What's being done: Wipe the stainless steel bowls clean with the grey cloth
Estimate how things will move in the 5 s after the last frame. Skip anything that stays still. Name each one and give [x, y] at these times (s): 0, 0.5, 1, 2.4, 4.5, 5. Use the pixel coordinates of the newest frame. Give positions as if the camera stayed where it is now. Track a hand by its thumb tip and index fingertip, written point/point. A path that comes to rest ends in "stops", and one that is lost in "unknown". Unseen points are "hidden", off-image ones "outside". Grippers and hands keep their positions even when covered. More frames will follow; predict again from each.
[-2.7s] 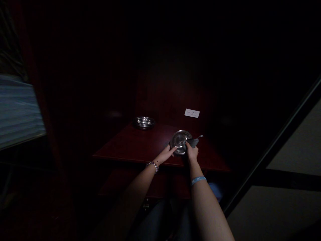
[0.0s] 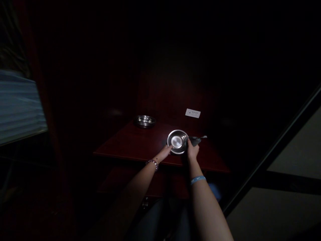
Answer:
grey cloth: [194, 141] [191, 137] [178, 142] [172, 147] [192, 139] [181, 143]
left hand: [173, 146]/[175, 147] [173, 144]/[175, 145] [172, 142]/[175, 145] [171, 138]/[174, 142] [165, 136]/[167, 136] unknown
right hand: [188, 140]/[189, 141] [186, 139]/[190, 134] [183, 148]/[179, 136] [172, 152]/[171, 141] [196, 139]/[191, 138] [182, 139]/[179, 142]

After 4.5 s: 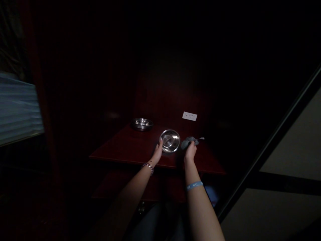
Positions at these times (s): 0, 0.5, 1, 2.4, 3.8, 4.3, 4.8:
grey cloth: [189, 142] [178, 146] hidden [179, 144] [173, 148] [171, 149] [191, 145]
right hand: [192, 142]/[188, 141] [179, 142]/[176, 144] unknown

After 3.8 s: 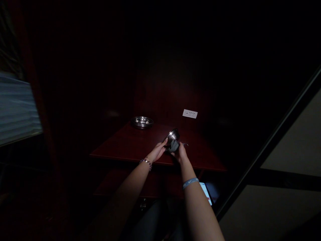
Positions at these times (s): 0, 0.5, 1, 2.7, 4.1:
grey cloth: [174, 146] [171, 146] [191, 142] [178, 141] [183, 141]
left hand: [168, 139]/[171, 142] [167, 139]/[170, 139] [163, 137]/[167, 139] [162, 135]/[170, 138] [169, 142]/[171, 142]
right hand: [179, 142]/[173, 143] [175, 143]/[170, 142] [195, 143]/[190, 139] [177, 141]/[176, 142] [194, 139]/[186, 139]

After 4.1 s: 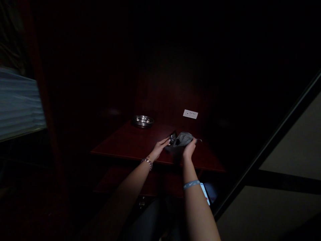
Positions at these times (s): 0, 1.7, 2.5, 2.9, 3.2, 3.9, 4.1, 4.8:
grey cloth: [183, 141] [182, 146] [182, 143] [180, 145] [177, 145] [185, 142] [182, 144] [181, 148]
left hand: [170, 141]/[171, 142] [175, 153]/[174, 144] [171, 146]/[172, 143] [173, 146]/[172, 140] [173, 146]/[171, 141] [172, 145]/[170, 137] [175, 148]/[173, 141] [170, 148]/[172, 144]
right hand: [194, 139]/[186, 139] [179, 145]/[179, 145] [180, 143]/[181, 142] [179, 143]/[180, 142] [172, 146]/[179, 141] [181, 145]/[183, 142] [180, 144]/[181, 142] [179, 146]/[179, 146]

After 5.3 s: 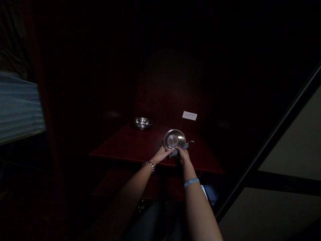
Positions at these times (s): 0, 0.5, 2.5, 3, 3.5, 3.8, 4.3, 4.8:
grey cloth: [180, 149] [180, 149] [180, 148] [183, 146] [185, 146] [193, 146] [198, 140] [176, 141]
right hand: [176, 147]/[176, 146] [178, 148]/[179, 147] [179, 146]/[179, 146] [181, 146]/[182, 145] [183, 143]/[184, 144] [192, 143]/[192, 146] [199, 140]/[195, 141] [177, 143]/[178, 139]

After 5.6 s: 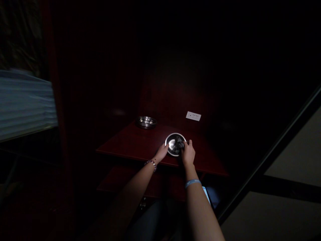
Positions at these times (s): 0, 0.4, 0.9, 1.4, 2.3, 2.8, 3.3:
grey cloth: [180, 145] [175, 143] [178, 144] [177, 144] [172, 147] [168, 150] [191, 143]
right hand: [184, 149]/[182, 143] [173, 150]/[178, 142] [175, 150]/[179, 142] [177, 149]/[176, 141] [170, 150]/[170, 145] [168, 156]/[169, 147] [190, 145]/[191, 144]

